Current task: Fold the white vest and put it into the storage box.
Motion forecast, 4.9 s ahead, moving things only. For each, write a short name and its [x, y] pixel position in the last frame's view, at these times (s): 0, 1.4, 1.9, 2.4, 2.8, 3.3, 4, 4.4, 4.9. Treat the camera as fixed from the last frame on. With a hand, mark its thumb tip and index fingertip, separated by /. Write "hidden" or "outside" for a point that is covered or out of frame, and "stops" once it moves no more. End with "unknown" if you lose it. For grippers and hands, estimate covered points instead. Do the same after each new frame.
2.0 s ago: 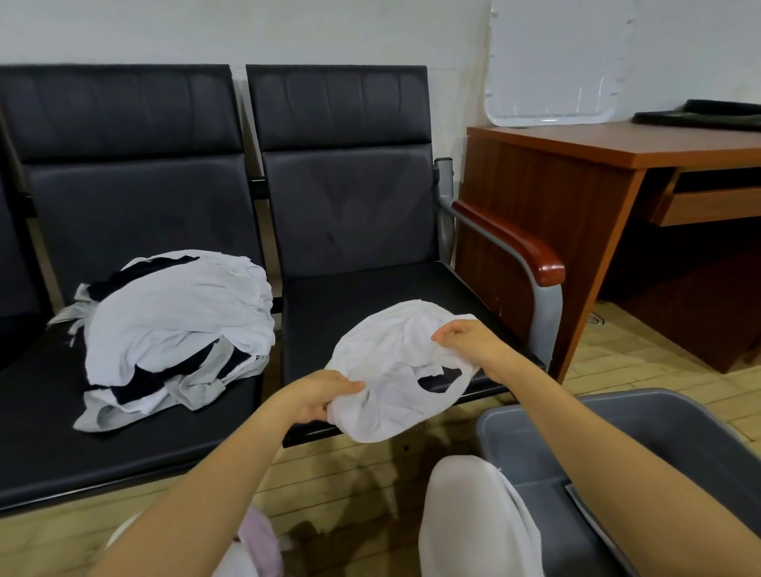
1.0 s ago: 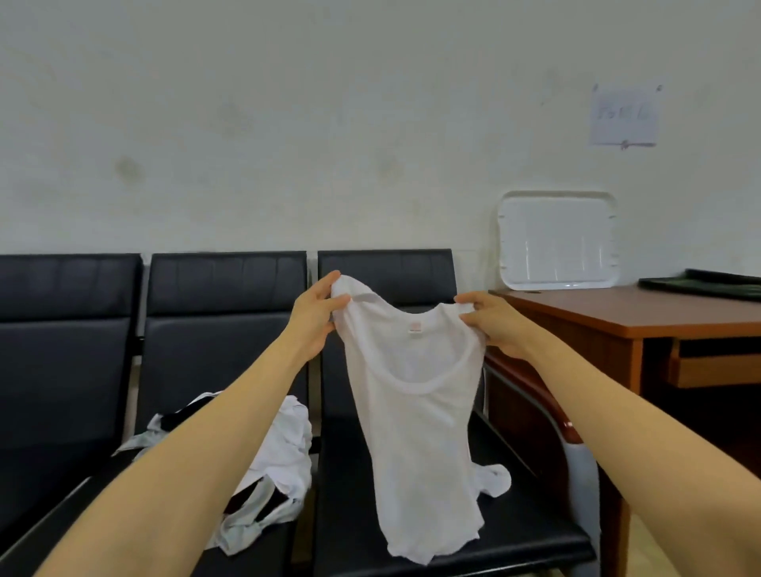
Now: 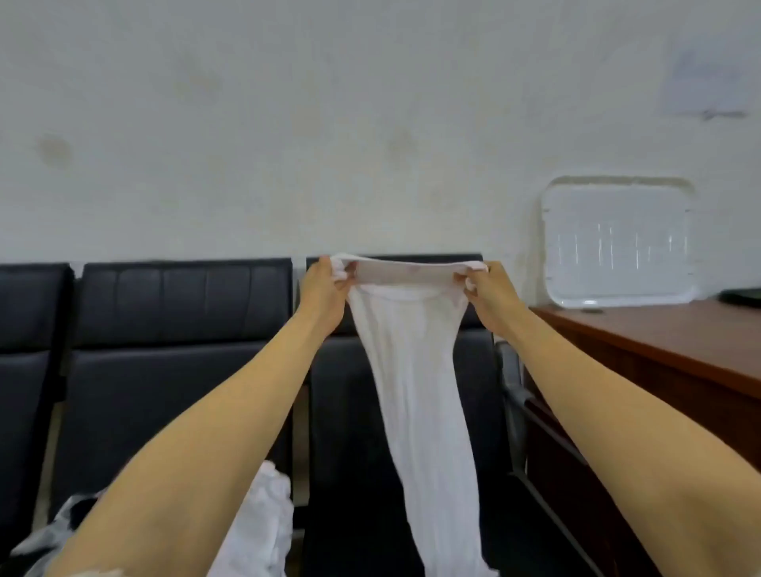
white vest: [422, 404] outside outside outside outside outside outside outside outside
left hand: [338, 269]/[356, 268] outside outside outside outside outside outside outside outside
right hand: [465, 284]/[457, 284] outside outside outside outside outside outside outside outside

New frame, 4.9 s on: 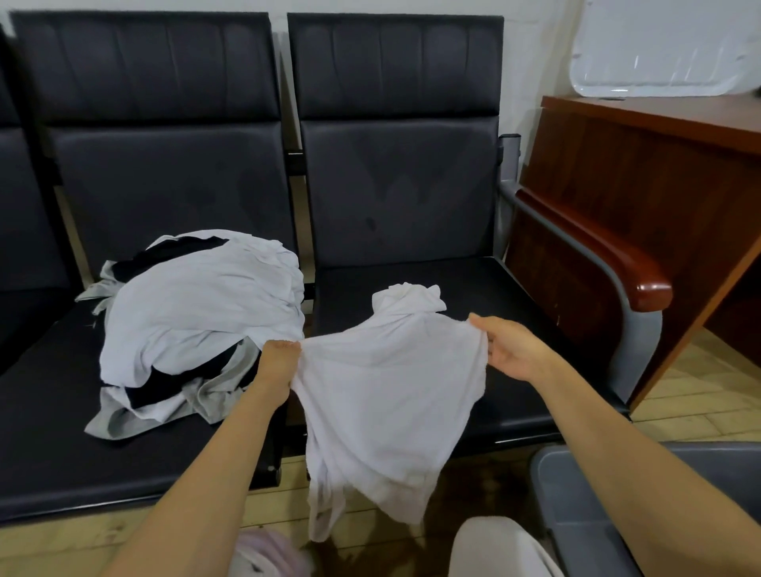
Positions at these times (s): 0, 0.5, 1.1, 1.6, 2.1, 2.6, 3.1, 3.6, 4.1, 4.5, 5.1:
white vest: [390, 399] [400, 412] [420, 359] [407, 281] [410, 355] [411, 365] [411, 354] [405, 379] [418, 364] [413, 379] [408, 385]
left hand: [291, 348]/[294, 349] [326, 337]/[323, 349] [304, 291]/[315, 284] [301, 184]/[275, 162] [342, 356]/[330, 364] [338, 313]/[318, 318] [359, 284]/[351, 287] [386, 342]/[380, 319] [333, 317]/[325, 304] [261, 368]/[258, 370] [280, 395]/[281, 375]
right hand: [463, 322]/[461, 326] [479, 365]/[493, 364] [534, 216]/[530, 203] [541, 159]/[539, 129] [497, 348]/[495, 351] [469, 295]/[483, 302] [434, 287]/[435, 286] [403, 327]/[411, 314] [467, 269]/[470, 275] [521, 354]/[516, 350] [535, 390]/[529, 385]

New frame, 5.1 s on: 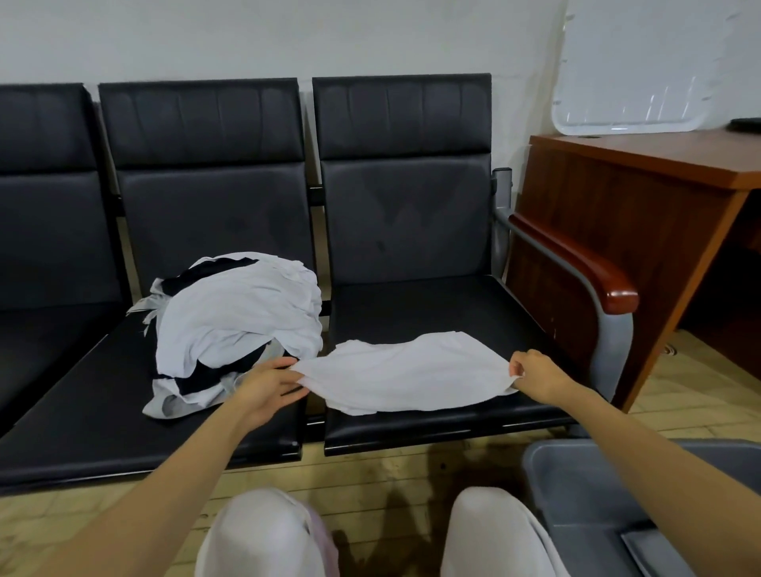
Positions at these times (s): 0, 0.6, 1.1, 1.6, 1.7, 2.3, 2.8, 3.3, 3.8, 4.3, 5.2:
white vest: [410, 375] [417, 369] [417, 319] [415, 341] [416, 348] [411, 359] [415, 339] [420, 313] [415, 335] [412, 345] [418, 341]
left hand: [303, 380]/[304, 365] [305, 336]/[311, 326] [232, 243]/[250, 232] [304, 239]/[303, 241] [308, 256]/[304, 259] [272, 338]/[275, 334] [293, 236]/[298, 230] [269, 224]/[263, 213] [326, 248]/[325, 243] [384, 321]/[377, 311] [353, 303]/[352, 312]
right hand: [521, 381]/[515, 377] [499, 333]/[493, 328] [531, 206]/[530, 188] [521, 235]/[516, 241] [520, 260]/[517, 256] [551, 293]/[551, 287] [537, 237]/[530, 227] [559, 198]/[557, 191] [489, 240]/[486, 240] [441, 317]/[446, 308] [487, 295]/[491, 300]

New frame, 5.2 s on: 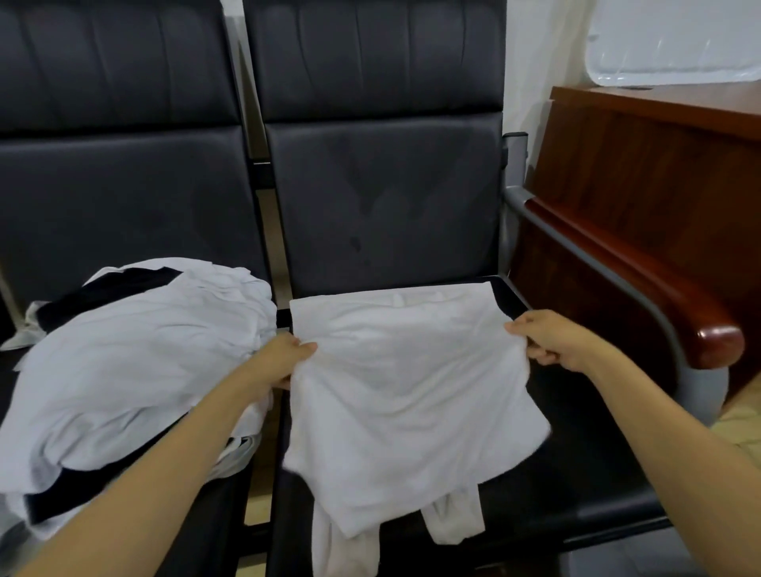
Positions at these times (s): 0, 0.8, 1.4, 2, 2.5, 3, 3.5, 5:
white vest: [410, 399] [398, 375] [391, 376] [403, 390] [393, 392] [393, 401] [403, 457] [421, 503]
left hand: [315, 343]/[314, 354] [364, 395]/[365, 365] [464, 445]/[438, 421] [377, 395]/[377, 381] [317, 403]/[313, 403] [371, 446]/[348, 435] [376, 559]/[360, 534] [276, 334]/[285, 321]
right hand: [507, 327]/[513, 335] [453, 364]/[474, 355] [460, 340]/[466, 345] [452, 361]/[457, 346] [453, 373]/[457, 382] [431, 473]/[446, 458] [470, 535]/[464, 489] [536, 287]/[528, 290]

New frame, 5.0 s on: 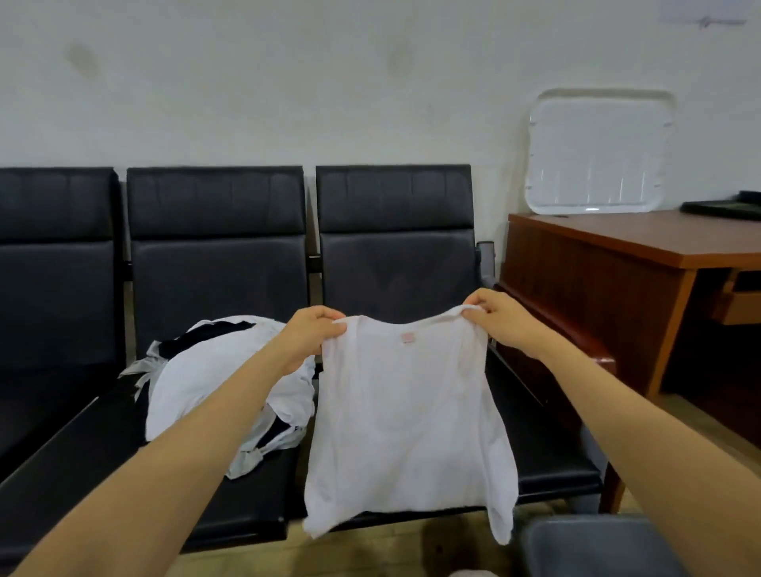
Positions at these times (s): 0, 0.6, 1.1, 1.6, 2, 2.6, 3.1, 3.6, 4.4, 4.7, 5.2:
white vest: [410, 416] [406, 443] [407, 439] [406, 419] [406, 420] [408, 423] [407, 421] [411, 425] [420, 423] stops
left hand: [343, 325]/[346, 321] [356, 364]/[360, 366] [362, 382]/[357, 367] [335, 453]/[321, 448] [335, 472]/[321, 467] [308, 450]/[301, 458] [277, 439]/[286, 427] [314, 462]/[302, 466] [329, 457]/[316, 429] [331, 463]/[313, 452] [329, 455]/[316, 468]
right hand: [463, 307]/[461, 310] [430, 363]/[435, 367] [435, 369]/[443, 356] [448, 448]/[460, 435] [466, 476]/[476, 471] [514, 451]/[521, 467] [519, 441]/[522, 436] [427, 427]/[428, 413] [444, 434]/[450, 411] [440, 432]/[442, 414] [358, 409]/[355, 407]

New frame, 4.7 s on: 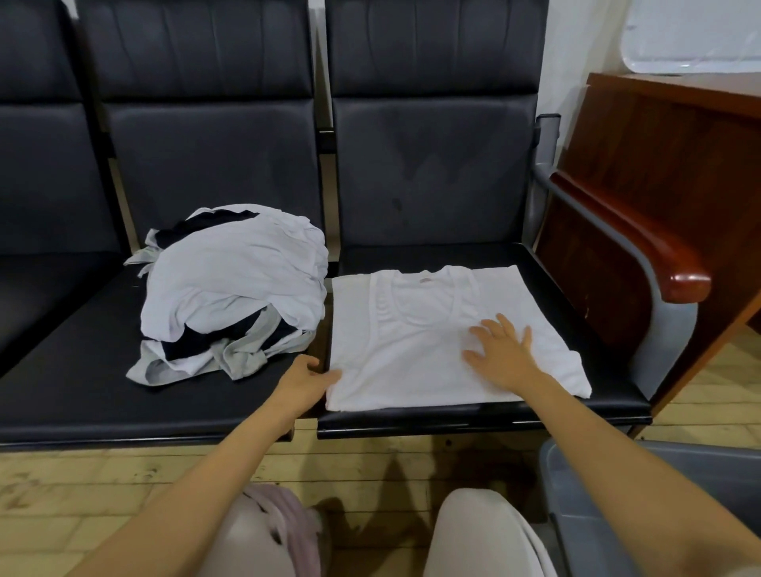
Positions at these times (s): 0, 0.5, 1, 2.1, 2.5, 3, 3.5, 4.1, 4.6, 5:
white vest: [442, 341] [442, 335] [447, 336] [458, 342] [451, 348] [427, 336] [422, 337] [419, 340] [424, 365] [423, 381]
left hand: [338, 373]/[320, 359] [337, 364]/[322, 376] [338, 384]/[325, 389] [501, 388]/[500, 376] [569, 394]/[562, 393] [479, 357]/[481, 318] [435, 385]/[434, 373] [381, 402]/[388, 380] [374, 364]/[371, 342] [374, 351]/[363, 328]
right hand: [464, 348]/[468, 327] [371, 317]/[369, 314] [317, 307]/[327, 291] [495, 300]/[503, 280] [496, 300]/[512, 282] [442, 268]/[448, 257] [428, 326]/[425, 312] [478, 415]/[461, 383] [488, 381]/[478, 379] [457, 343]/[457, 317]

